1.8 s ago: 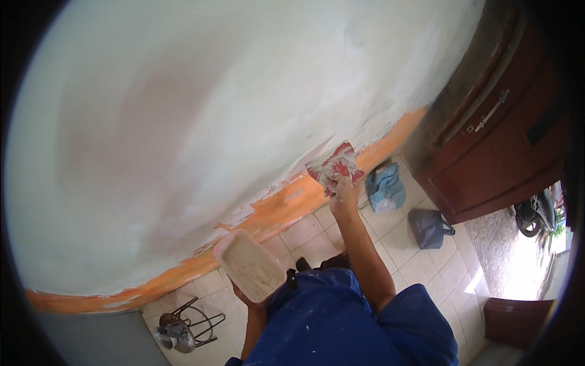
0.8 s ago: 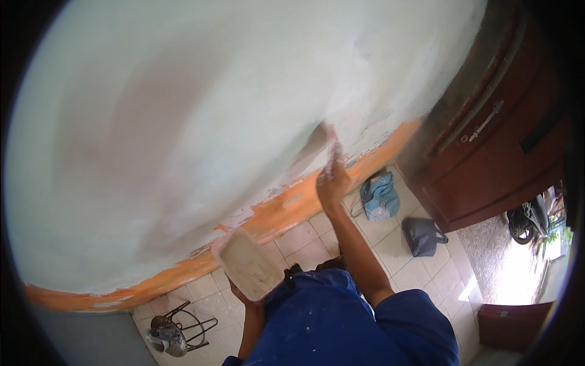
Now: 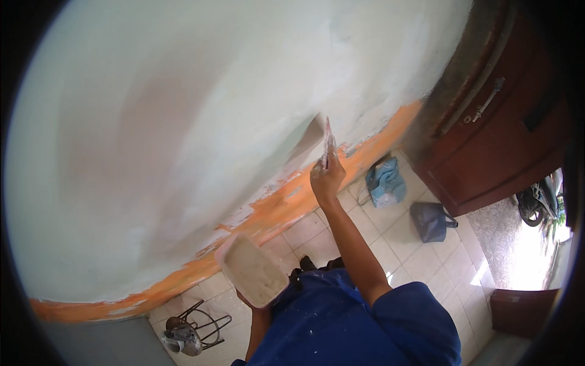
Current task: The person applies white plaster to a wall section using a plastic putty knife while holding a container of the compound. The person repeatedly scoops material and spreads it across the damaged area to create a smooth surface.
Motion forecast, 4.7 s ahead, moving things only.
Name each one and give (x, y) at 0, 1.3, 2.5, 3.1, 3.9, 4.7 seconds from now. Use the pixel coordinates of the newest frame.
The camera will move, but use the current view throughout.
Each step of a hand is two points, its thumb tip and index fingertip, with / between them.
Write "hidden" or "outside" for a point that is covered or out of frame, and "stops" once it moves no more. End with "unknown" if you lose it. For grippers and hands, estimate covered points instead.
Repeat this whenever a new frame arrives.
red plastic putty knife: (327, 143) (319, 158) (249, 191) (279, 160) (266, 175) (267, 148)
rectangular plastic tub of plaster: (251, 270) (242, 271) stops
right hand: (318, 163)/(325, 141) (311, 179)/(319, 154) (261, 212)/(258, 184) (290, 176)/(278, 159) (276, 199)/(270, 170) (256, 171)/(265, 152)

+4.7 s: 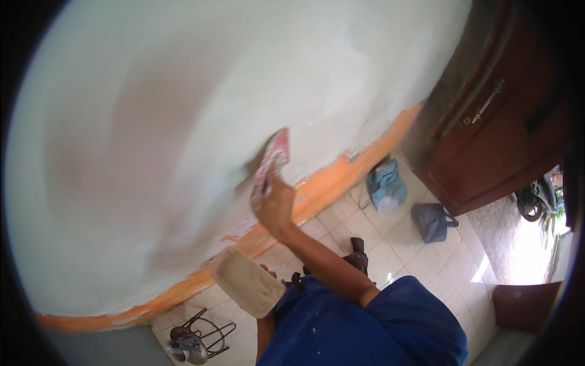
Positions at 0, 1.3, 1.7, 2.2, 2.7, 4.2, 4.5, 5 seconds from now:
red plastic putty knife: (273, 158) (314, 143) (259, 189) (300, 143) (364, 103) (344, 81) (324, 98) (345, 90)
rectangular plastic tub of plaster: (248, 282) (250, 281) (248, 282) (250, 282) (254, 280) (288, 286) (287, 285) (297, 270)
left hand: (239, 286)/(258, 267) (242, 285)/(259, 269) (241, 287)/(259, 269) (242, 286)/(259, 267) (245, 284)/(261, 268) (280, 293)/(292, 269) (280, 290)/(294, 268) (285, 284)/(304, 257)
right hand: (262, 182)/(271, 162) (307, 165)/(319, 144) (261, 215)/(263, 191) (294, 169)/(300, 144) (350, 128)/(363, 98) (340, 112)/(353, 78) (313, 132)/(322, 98) (354, 100)/(354, 93)

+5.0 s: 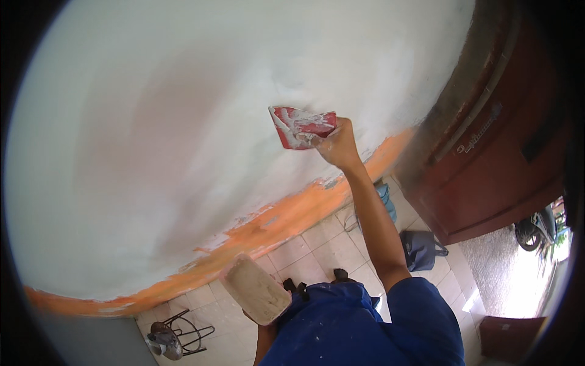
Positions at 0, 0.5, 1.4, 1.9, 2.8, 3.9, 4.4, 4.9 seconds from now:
red plastic putty knife: (300, 126) (316, 107) (369, 64) (302, 110) (294, 111) (311, 195) (305, 252) (307, 260)
rectangular plastic tub of plaster: (255, 288) (260, 295) (254, 301) (251, 304) (247, 305) (253, 295) (287, 267) (290, 273)
right hand: (309, 136)/(309, 129) (326, 112)/(339, 101) (371, 79)/(382, 70) (288, 135)/(297, 120) (284, 141)/(288, 121) (322, 214)/(319, 203) (315, 259)/(317, 242) (317, 269)/(315, 246)

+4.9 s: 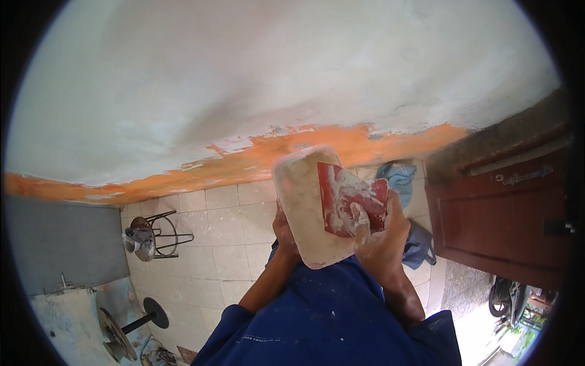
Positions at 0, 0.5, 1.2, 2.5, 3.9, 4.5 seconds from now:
red plastic putty knife: (351, 199) (323, 198) (310, 200) (358, 189) (484, 87) hidden
rectangular plastic tub of plaster: (314, 207) (315, 214) (313, 218) (319, 195) (367, 190) (334, 205)
left hand: (277, 200)/(301, 184) (282, 207)/(298, 185) (282, 205)/(296, 184) (285, 190)/(307, 175) (341, 194)/(370, 180) (309, 209)/(336, 194)
right hand: (357, 214)/(367, 187) (334, 211)/(338, 182) (315, 217)/(327, 178) (375, 187)/(365, 173) (496, 98)/(492, 79) unknown

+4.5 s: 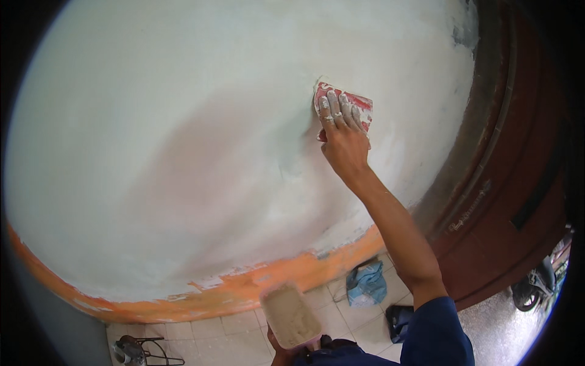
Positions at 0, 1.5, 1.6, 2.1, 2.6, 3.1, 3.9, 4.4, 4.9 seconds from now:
red plastic putty knife: (344, 109) (333, 120) (332, 143) (340, 73) (319, 159) (315, 161) (310, 171) (338, 135) (313, 204)
rectangular plastic tub of plaster: (291, 315) (295, 317) (297, 314) (303, 314) (303, 311) (293, 320) stops
left hand: (270, 321)/(291, 307) (276, 328)/(291, 312) (278, 324)/(294, 308) (282, 322)/(300, 305) (280, 319)/(296, 303) (273, 329)/(286, 314) stops
right hand: (330, 130)/(324, 101) (325, 143)/(315, 125) (326, 160)/(316, 143) (347, 96)/(340, 80) (333, 173)/(325, 157) (302, 183)/(299, 165) (303, 188)/(295, 175) (333, 167)/(330, 144) (314, 223)/(303, 206)

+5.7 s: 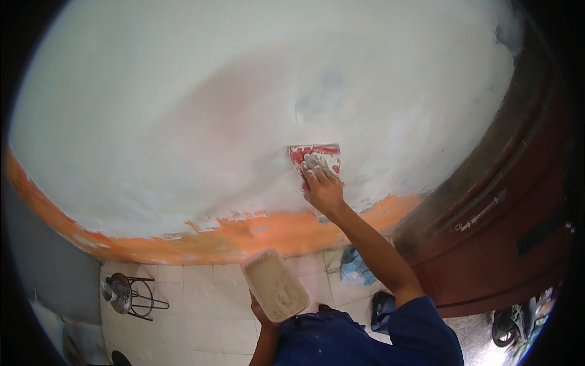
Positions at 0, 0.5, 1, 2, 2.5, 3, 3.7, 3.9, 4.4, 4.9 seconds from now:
red plastic putty knife: (314, 162) (351, 106) (345, 114) (371, 87) (345, 102) (314, 139) (318, 97) (319, 156) (326, 109) (321, 147)
right hand: (309, 183)/(306, 167) (339, 132)/(337, 111) (346, 143)/(342, 118) (364, 117)/(361, 94) (353, 131)/(345, 102) (309, 164)/(302, 140) (319, 122)/(312, 99) (326, 170)/(315, 148) (321, 137)/(309, 111) (328, 174)/(316, 152)

